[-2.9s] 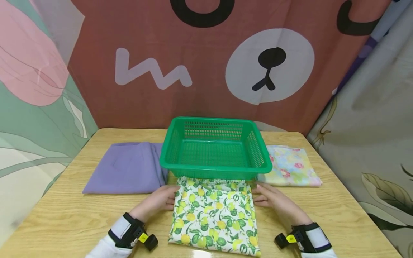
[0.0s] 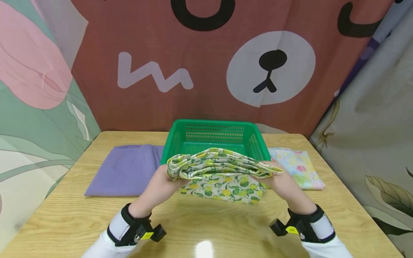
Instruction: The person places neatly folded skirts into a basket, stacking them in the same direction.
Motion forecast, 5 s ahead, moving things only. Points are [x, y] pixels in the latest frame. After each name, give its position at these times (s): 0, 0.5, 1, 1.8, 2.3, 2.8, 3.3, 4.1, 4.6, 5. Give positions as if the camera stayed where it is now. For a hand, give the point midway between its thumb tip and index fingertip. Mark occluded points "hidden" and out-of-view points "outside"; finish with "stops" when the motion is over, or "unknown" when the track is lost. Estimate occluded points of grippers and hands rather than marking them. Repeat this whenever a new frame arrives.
lemon-print folded skirt: [221, 176] [217, 144] [217, 148] [216, 148] [214, 149] [214, 150] stops
left hand: [193, 173] [185, 143] [192, 149] [198, 147] [197, 152] [198, 154] [199, 157] [199, 157] [199, 154] [196, 153]

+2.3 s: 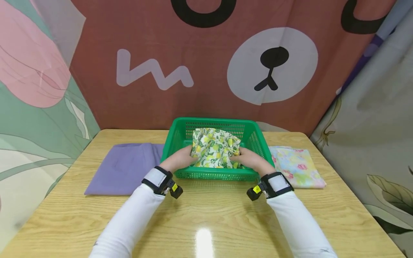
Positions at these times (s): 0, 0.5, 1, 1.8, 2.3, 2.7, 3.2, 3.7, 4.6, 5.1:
left hand: [197, 151] [199, 153] [200, 156] [199, 156] [200, 154] [196, 152] [197, 147] [193, 150] [195, 189] [198, 213]
right hand: [237, 152] [233, 152] [229, 152] [234, 149] [234, 148] [232, 152] [233, 147] [246, 150] [255, 182] [253, 196]

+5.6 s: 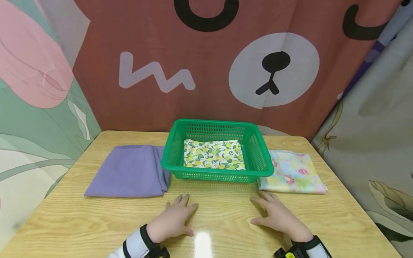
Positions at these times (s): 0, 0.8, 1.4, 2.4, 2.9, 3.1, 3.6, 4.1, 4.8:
purple folded skirt: [130, 171] [130, 171] [129, 171] [129, 171] [127, 175] [126, 178] [125, 184] [125, 193] [130, 203]
left hand: [197, 221] [171, 183] [156, 160] [151, 165] [150, 169] [149, 172] [147, 177] [146, 186] [149, 196]

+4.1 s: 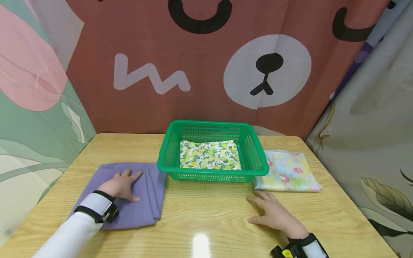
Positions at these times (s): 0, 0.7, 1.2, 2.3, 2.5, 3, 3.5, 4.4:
purple folded skirt: [121, 195] [127, 205] hidden [169, 217] [176, 217] [185, 217] [197, 217] [211, 218]
left hand: [142, 187] [145, 198] unknown

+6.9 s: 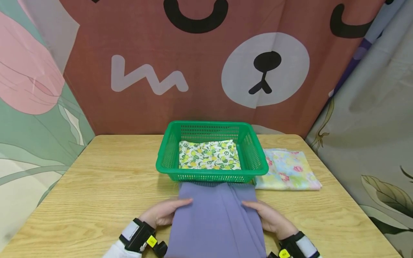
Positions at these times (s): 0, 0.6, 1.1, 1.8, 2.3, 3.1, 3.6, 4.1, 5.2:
purple folded skirt: [216, 220] [217, 221] [217, 221] [216, 221] [216, 220] [219, 211] [223, 181] [217, 150] [210, 145]
left hand: [196, 203] [199, 205] [199, 204] [202, 205] [202, 205] [199, 202] [191, 177] [181, 149] [191, 147]
right hand: [241, 204] [239, 204] [239, 202] [237, 204] [242, 203] [247, 196] [250, 175] [245, 139] [234, 144]

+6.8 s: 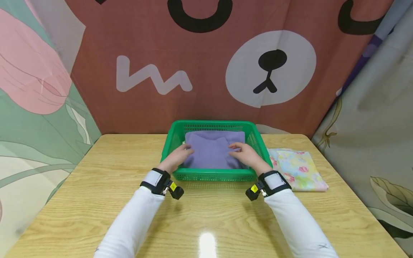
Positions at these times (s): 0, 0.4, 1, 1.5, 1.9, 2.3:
left hand: [193, 148] [193, 151] [191, 144] [186, 152] [182, 170] [182, 182]
right hand: [231, 150] [231, 155] [235, 145] [235, 154] [242, 170] [251, 182]

